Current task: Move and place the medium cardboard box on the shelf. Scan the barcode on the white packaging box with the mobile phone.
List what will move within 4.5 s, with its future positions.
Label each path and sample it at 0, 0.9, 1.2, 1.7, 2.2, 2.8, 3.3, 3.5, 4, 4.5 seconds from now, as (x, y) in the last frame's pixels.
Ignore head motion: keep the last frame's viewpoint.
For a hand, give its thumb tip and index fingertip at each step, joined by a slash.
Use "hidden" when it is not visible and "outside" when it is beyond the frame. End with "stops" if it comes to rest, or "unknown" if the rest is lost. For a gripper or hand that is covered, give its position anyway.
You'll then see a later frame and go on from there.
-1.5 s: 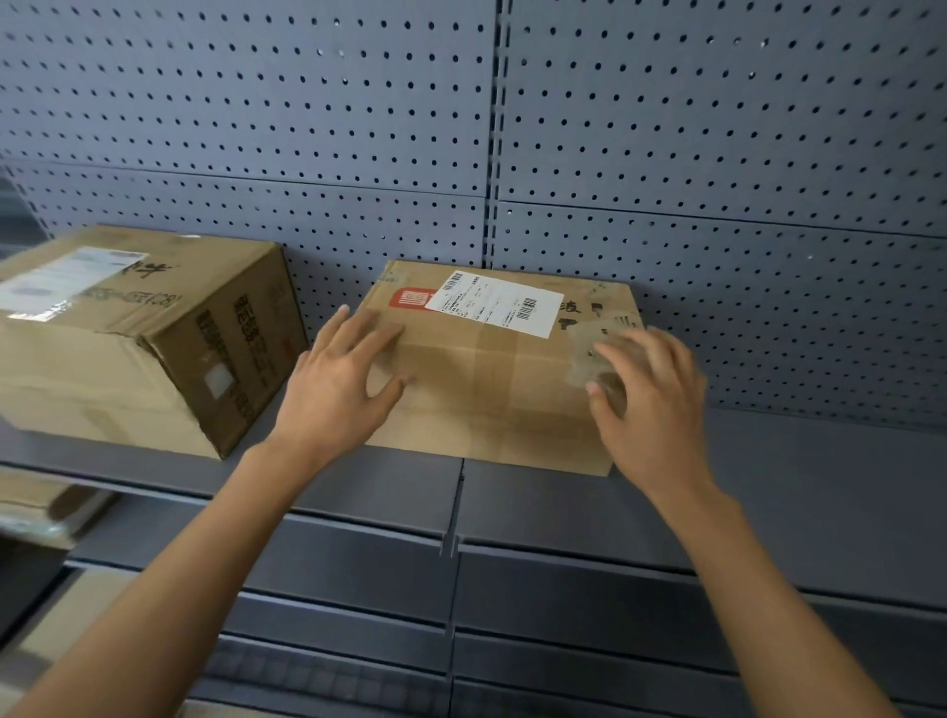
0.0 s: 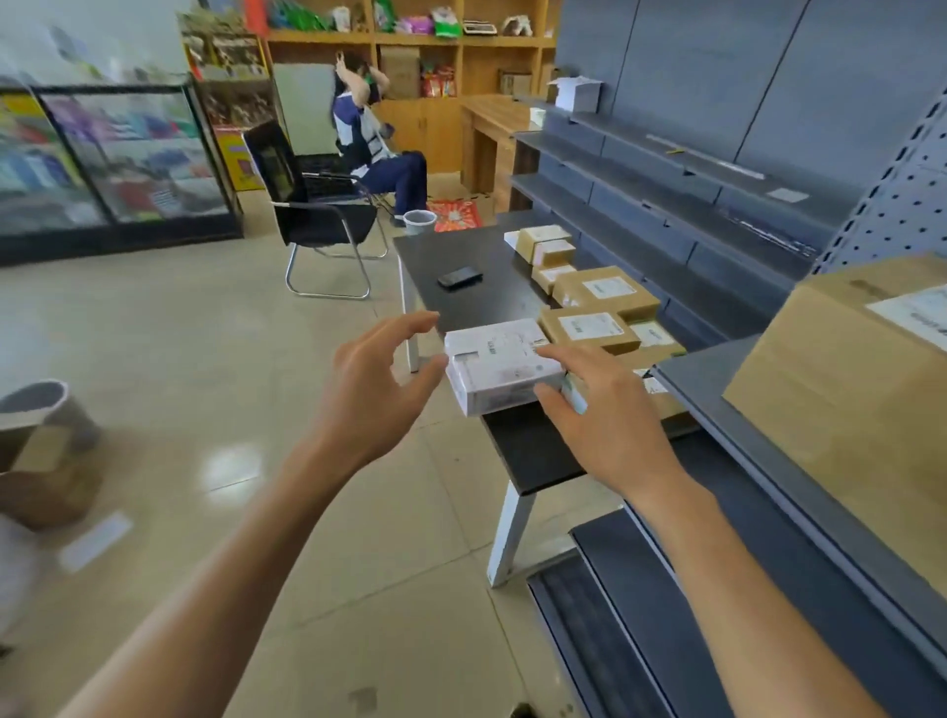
left hand: (439, 354)/(435, 314) (352, 232)/(348, 215) (322, 202)/(320, 189) (337, 180)/(338, 168) (379, 171)/(384, 162) (442, 195)/(450, 192) (446, 210)/(456, 210) (447, 215)/(456, 216) (448, 216)/(458, 217) (457, 220)/(467, 220)
right hand: (542, 383)/(542, 344) (412, 237)/(409, 219) (377, 206)/(376, 193) (384, 190)/(386, 179) (424, 189)/(428, 182) (465, 225)/(477, 225) (452, 264)/(473, 268) (449, 269)/(474, 277) (448, 274)/(472, 282) (458, 267)/(487, 274)

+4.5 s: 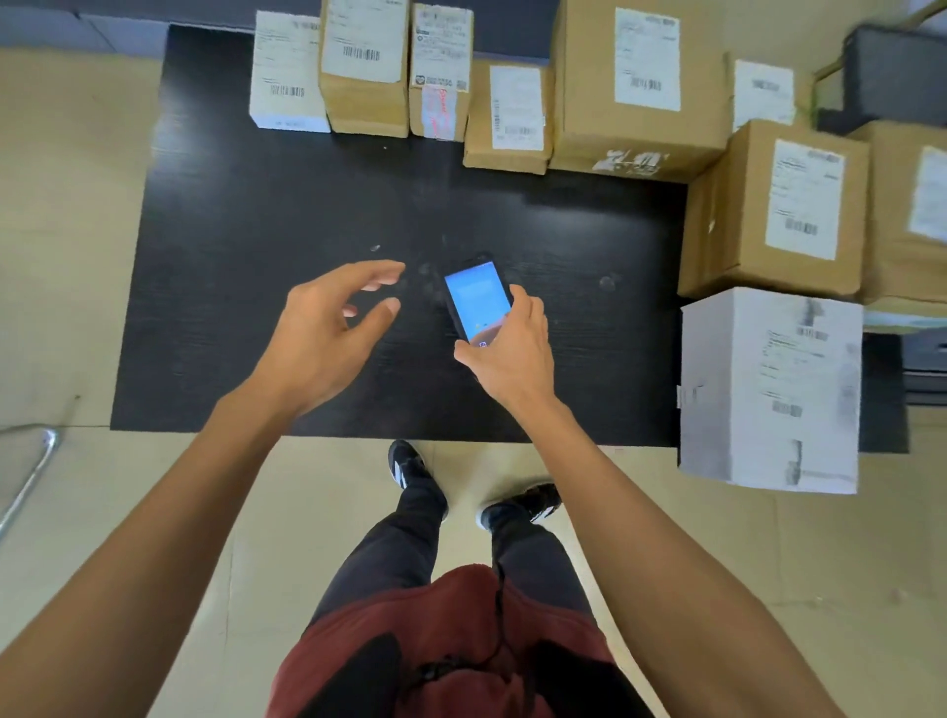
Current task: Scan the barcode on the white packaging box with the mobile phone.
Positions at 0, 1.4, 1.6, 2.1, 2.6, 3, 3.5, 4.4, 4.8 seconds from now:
black mobile phone scanner: (481, 311) (852, 484) (849, 480) (836, 475) (843, 484) (856, 480) (861, 463) (825, 507) (819, 508)
left hand: (389, 301)/(400, 267) (734, 453)/(749, 423) (732, 450)/(751, 423) (725, 449)/(750, 421) stops
right hand: (458, 346)/(512, 290) (861, 524)/(889, 504) (852, 515)/(890, 501) (840, 504)/(885, 490) (852, 514)/(886, 505) (875, 509)/(902, 503) (871, 488)/(915, 485) (842, 537)/(880, 536) (833, 541)/(873, 540)

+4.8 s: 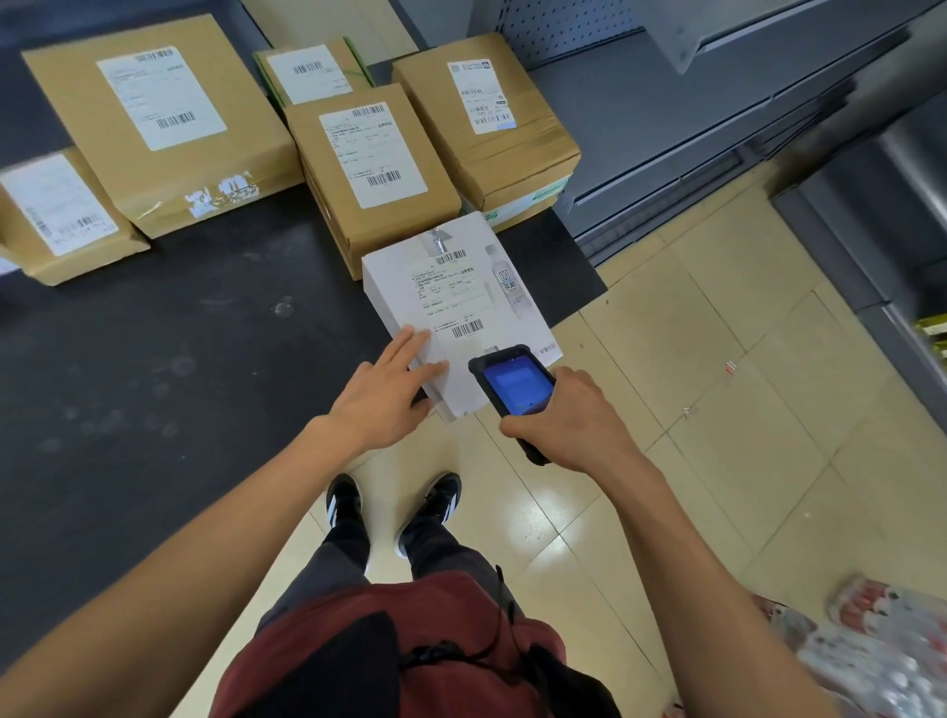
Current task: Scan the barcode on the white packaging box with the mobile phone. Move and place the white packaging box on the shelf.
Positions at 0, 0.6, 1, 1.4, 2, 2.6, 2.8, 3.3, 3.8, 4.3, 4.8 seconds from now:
black mobile phone scanner: (519, 394) (370, 372) (298, 392) (296, 395) (302, 411) (302, 411) (302, 411) (302, 411) (302, 411) hidden hidden
white packaging box: (460, 311) (460, 311) (460, 311) (460, 311) (460, 311) (467, 309) (466, 308) (493, 314) (599, 281) (772, 267) (829, 223)
left hand: (431, 398)/(441, 358) (268, 401)/(263, 363) (173, 461)/(167, 426) (179, 469)/(163, 426) (279, 371)/(273, 326) (390, 292)/(389, 255) (394, 291)/(390, 253) (433, 307)/(427, 247) (566, 262)/(564, 189) (757, 232)/(758, 119) (793, 248)/(806, 167)
right hand: (506, 426)/(544, 399) (335, 415)/(377, 353) (275, 431)/(306, 367) (276, 432)/(306, 373) (371, 374)/(381, 338) (483, 390)/(542, 355) (493, 375)/(556, 337) (509, 387)/(568, 349) (606, 377)/(674, 355) (750, 371)/(814, 362) (802, 313)/(858, 303)

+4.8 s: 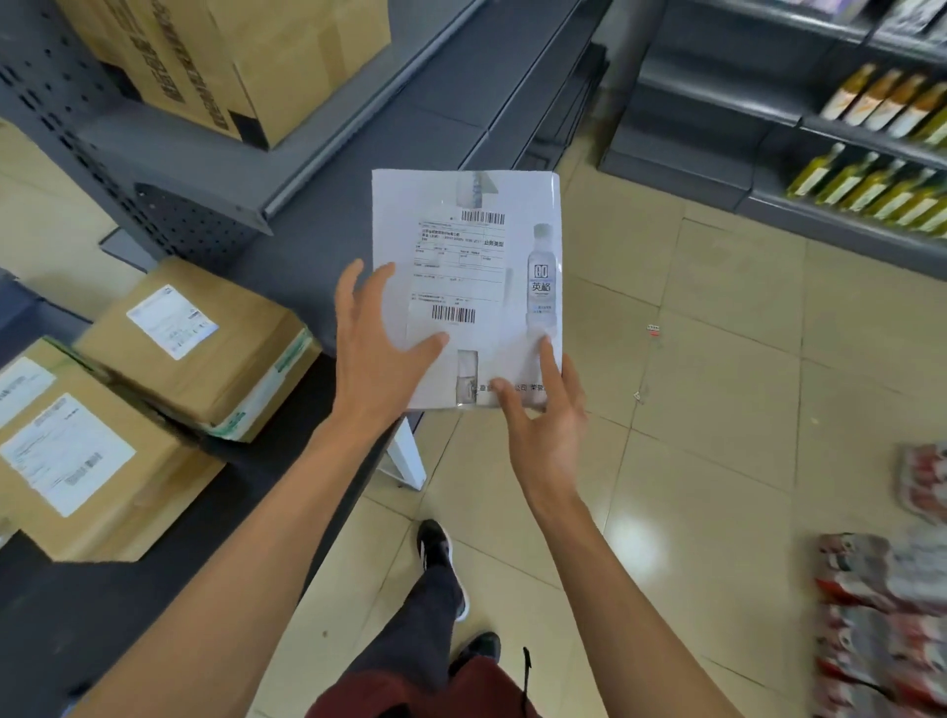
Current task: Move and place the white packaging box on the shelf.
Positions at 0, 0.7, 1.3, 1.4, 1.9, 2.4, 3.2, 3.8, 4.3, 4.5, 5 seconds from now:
white packaging box: (468, 287) (553, 99) (633, 9) (629, 1) outside outside outside outside stops
left hand: (443, 333)/(391, 267) (523, 209)/(526, 100) (612, 83)/(598, 18) (608, 69)/(596, 9) outside outside outside outside outside outside outside
right hand: (499, 381)/(547, 337) (561, 202)/(625, 140) (651, 82)/(705, 20) (647, 72)/(695, 15) outside outside outside outside outside outside outside

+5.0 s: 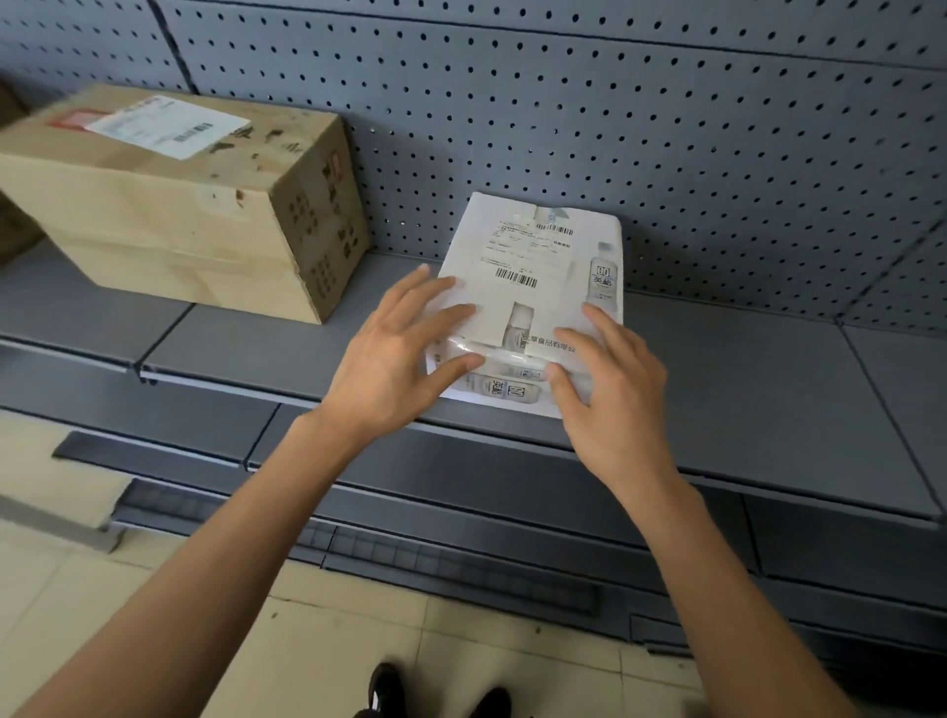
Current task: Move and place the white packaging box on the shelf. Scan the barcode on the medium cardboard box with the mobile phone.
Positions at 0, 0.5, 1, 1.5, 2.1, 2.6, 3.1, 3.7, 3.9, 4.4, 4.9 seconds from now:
left hand: (473, 359)/(463, 313) (227, 408)/(211, 345) outside outside outside outside outside outside outside outside outside
right hand: (553, 369)/(560, 338) (327, 408)/(323, 383) outside outside outside outside outside outside outside outside outside

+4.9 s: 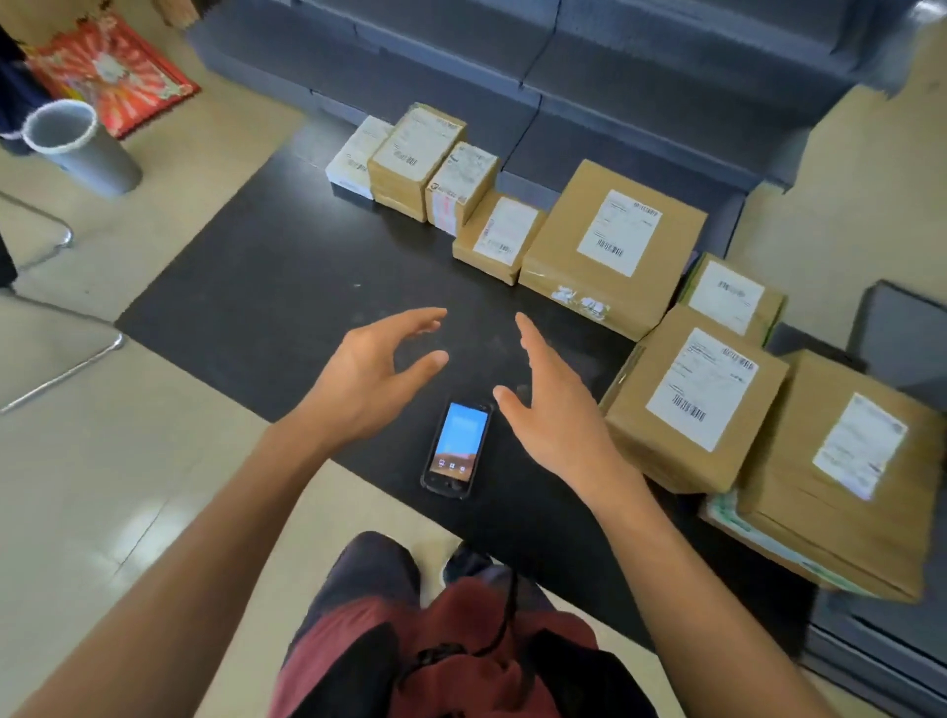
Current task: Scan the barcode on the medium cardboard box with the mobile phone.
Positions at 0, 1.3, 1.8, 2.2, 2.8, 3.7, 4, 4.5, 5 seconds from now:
black mobile phone scanner: (457, 447) (461, 429) (530, 446) (660, 483) (691, 499) (658, 493) (598, 457) (516, 394) (503, 407)
left hand: (439, 352)/(438, 307) (419, 381)/(444, 366) (472, 393)/(497, 378) (570, 418)/(596, 401) (591, 426)/(630, 413) (591, 415)/(629, 397) (548, 365)/(569, 340) (444, 344)/(457, 322) (441, 354)/(452, 333)
right hand: (497, 387)/(521, 311) (425, 452)/(492, 438) (490, 453)/(562, 456) (609, 489)/(691, 498) (653, 505)/(719, 517) (619, 499)/(689, 511) (556, 467)/(639, 467) (487, 411)/(552, 394) (474, 420)/(532, 412)

